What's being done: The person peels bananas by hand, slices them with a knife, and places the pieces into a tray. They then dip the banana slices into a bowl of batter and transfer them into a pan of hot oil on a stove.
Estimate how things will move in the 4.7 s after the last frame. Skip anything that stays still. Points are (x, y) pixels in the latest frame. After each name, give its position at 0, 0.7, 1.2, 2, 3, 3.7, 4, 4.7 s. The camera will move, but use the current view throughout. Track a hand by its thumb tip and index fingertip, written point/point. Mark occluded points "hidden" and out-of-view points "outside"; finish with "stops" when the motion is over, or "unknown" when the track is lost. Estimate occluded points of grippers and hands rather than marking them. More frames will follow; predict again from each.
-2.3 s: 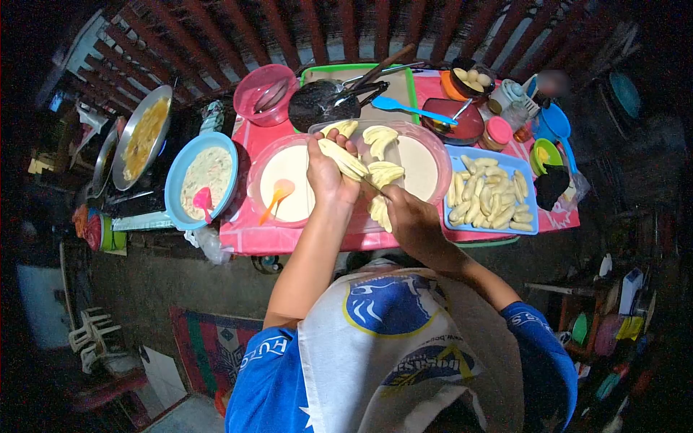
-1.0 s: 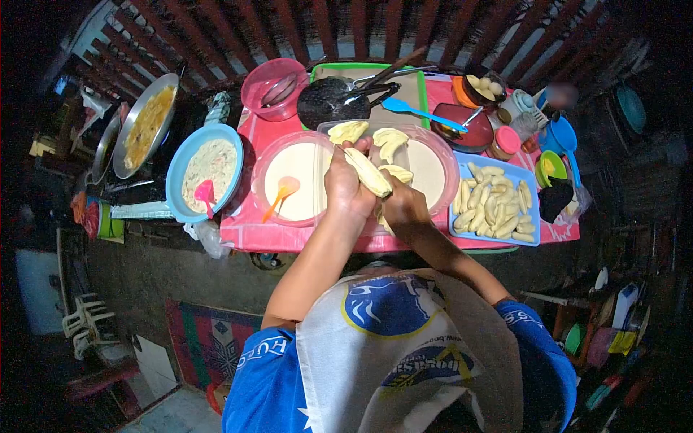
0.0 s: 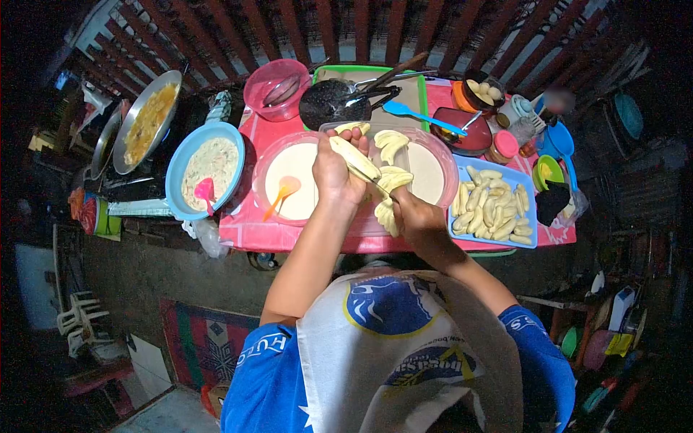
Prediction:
kitchen knife with wooden handle: (384, 193) hidden hidden (447, 177) (404, 182) (381, 165) (359, 132) (352, 134)
peeled banana: (355, 158) (365, 169) (369, 172) (370, 197) (369, 185) (350, 167) (335, 140) (333, 139)
left hand: (322, 134)/(336, 132) (335, 142)/(349, 140) (339, 148)/(351, 144) (369, 196)/(379, 195) (354, 174)/(355, 171) (337, 157)/(340, 160) (321, 132)/(320, 129) (322, 145)/(324, 134)
right hand: (399, 205)/(399, 198) (381, 197)/(385, 176) (379, 193)/(382, 178) (459, 178)/(445, 162) (380, 188)/(376, 189) (360, 166)/(360, 171) (336, 133)/(341, 134) (348, 142)/(356, 130)

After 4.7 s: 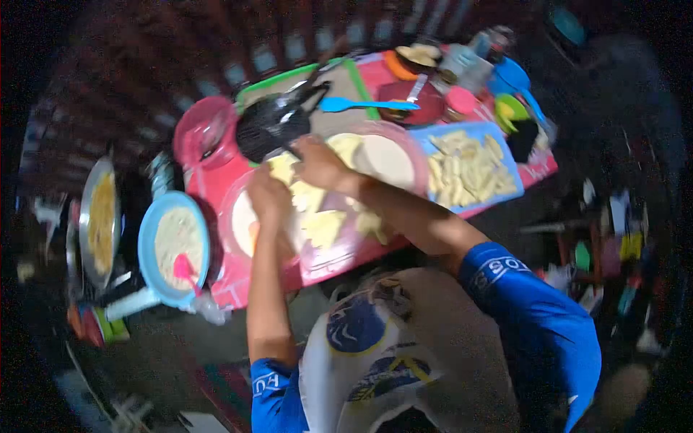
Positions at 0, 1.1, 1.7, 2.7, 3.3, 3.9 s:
kitchen knife with wooden handle: (301, 157) (520, 155) (463, 183) (407, 217) (391, 217) hidden
peeled banana: hidden (467, 140) (409, 175) (359, 198) (359, 209) (359, 209)
left hand: (274, 181)/(271, 167) (466, 138)/(460, 136) (378, 157)/(390, 141) (316, 185)/(331, 166) (317, 193)/(332, 177) (321, 192)/(334, 177)
right hand: (299, 168)/(303, 150) (511, 162)/(510, 153) (469, 193)/(465, 180) (422, 225)/(418, 216) (405, 226)/(402, 215) (390, 219)/(381, 206)

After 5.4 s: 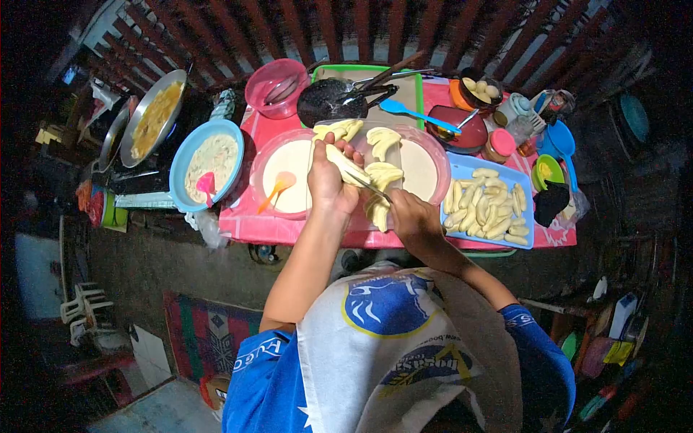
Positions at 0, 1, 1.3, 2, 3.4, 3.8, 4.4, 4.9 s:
kitchen knife with wooden handle: (383, 196) hidden hidden (379, 198) hidden (396, 188) (441, 163) (438, 173)
peeled banana: (348, 166) (355, 174) (351, 170) (343, 167) (350, 178) (353, 170) (393, 170) (399, 162)
left hand: (317, 142)/(331, 135) (327, 151)/(339, 144) (321, 149)/(334, 141) (309, 148)/(323, 139) (322, 159)/(332, 151) (325, 151)/(345, 143) (394, 174)/(395, 164) (396, 161)/(382, 146)
right hand: (394, 205)/(391, 194) (375, 196)/(370, 171) (377, 193)/(373, 180) (392, 208)/(391, 201) (370, 196)/(361, 175) (378, 183)/(371, 165) (433, 176)/(430, 161) (417, 169)/(412, 173)

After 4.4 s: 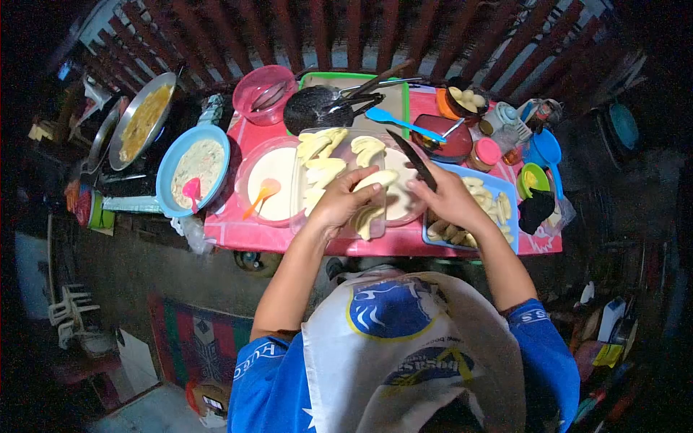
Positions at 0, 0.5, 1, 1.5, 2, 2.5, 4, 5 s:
kitchen knife with wooden handle: (423, 173) (421, 183) (420, 185) (405, 197) (332, 163) (330, 165) (530, 212) (452, 203)
peeled banana: (376, 180) (379, 172) (380, 178) (372, 207) (308, 172) (311, 171) hidden (305, 172)
peeled banana: hidden hidden hidden hidden hidden hidden (500, 179) (417, 167)
left hand: (376, 184)/(378, 173) (379, 171)/(365, 156) (373, 174)/(364, 163) (359, 200)/(354, 189) (296, 174)/(290, 166) (296, 187)/(299, 181) (499, 182)/(492, 179) (405, 128)/(416, 127)
right hand: (415, 186)/(413, 171) (400, 178)/(394, 183) (398, 184)/(394, 185) (385, 203)/(388, 209) (312, 168)/(319, 172) (320, 169)/(329, 157) (525, 207)/(518, 207) (451, 216)/(456, 205)

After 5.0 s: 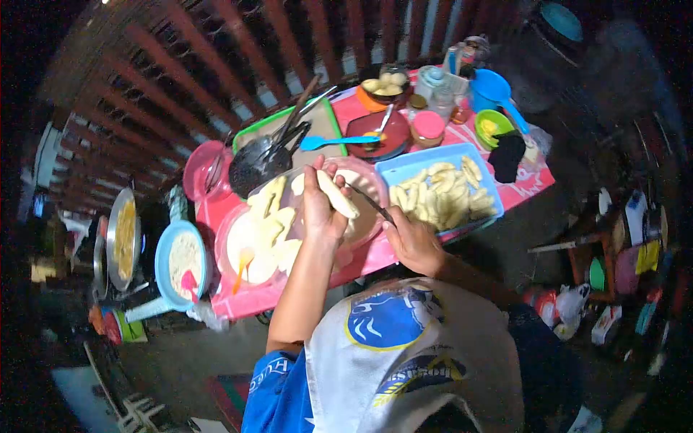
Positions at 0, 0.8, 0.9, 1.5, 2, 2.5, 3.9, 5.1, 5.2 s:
kitchen knife with wooden handle: (384, 213) (329, 232) (321, 229) hidden hidden (311, 243) hidden (302, 258) (302, 257)
peeled banana: (337, 195) (285, 215) (284, 216) (284, 226) (286, 229) (249, 232) (272, 243) (248, 240) (252, 240)
left hand: (306, 167)/(321, 157) (246, 200)/(260, 187) (245, 202)/(260, 189) (249, 212)/(261, 200) (252, 215)/(264, 204) (220, 225)/(227, 215) (239, 227)/(247, 220) (216, 236)/(223, 224) (217, 234)/(226, 223)
right hand: (389, 226)/(391, 213) (339, 240)/(335, 232) (335, 241)/(331, 234) (314, 239)/(308, 230) (309, 239)/(295, 225) (324, 255)/(320, 246) (303, 255)/(297, 247) (316, 265)/(315, 261) (314, 263)/(313, 259)

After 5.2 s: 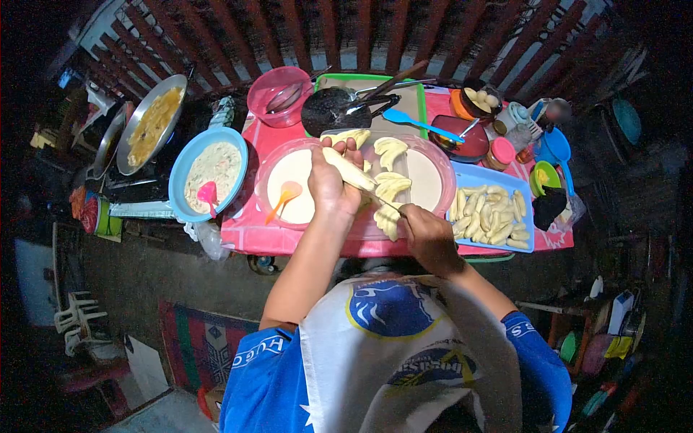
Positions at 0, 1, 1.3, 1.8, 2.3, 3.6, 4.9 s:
kitchen knife with wooden handle: (395, 209) (381, 206) (387, 198) (395, 186) (404, 175) (405, 212) (355, 196)
peeled banana: (349, 170) (358, 182) (363, 187) (361, 192) (366, 184) (365, 209) (331, 207)
left hand: (311, 147)/(327, 140) (324, 157)/(339, 152) (328, 162)/(343, 156) (330, 166)/(344, 159) (358, 173)/(374, 174) (365, 213)/(356, 198) (321, 230)/(318, 210)
right hand: (405, 220)/(407, 214) (387, 212)/(385, 203) (384, 214)/(379, 197) (382, 211)/(374, 192) (410, 183)/(400, 162) (386, 218)/(387, 225) (341, 203)/(347, 198)

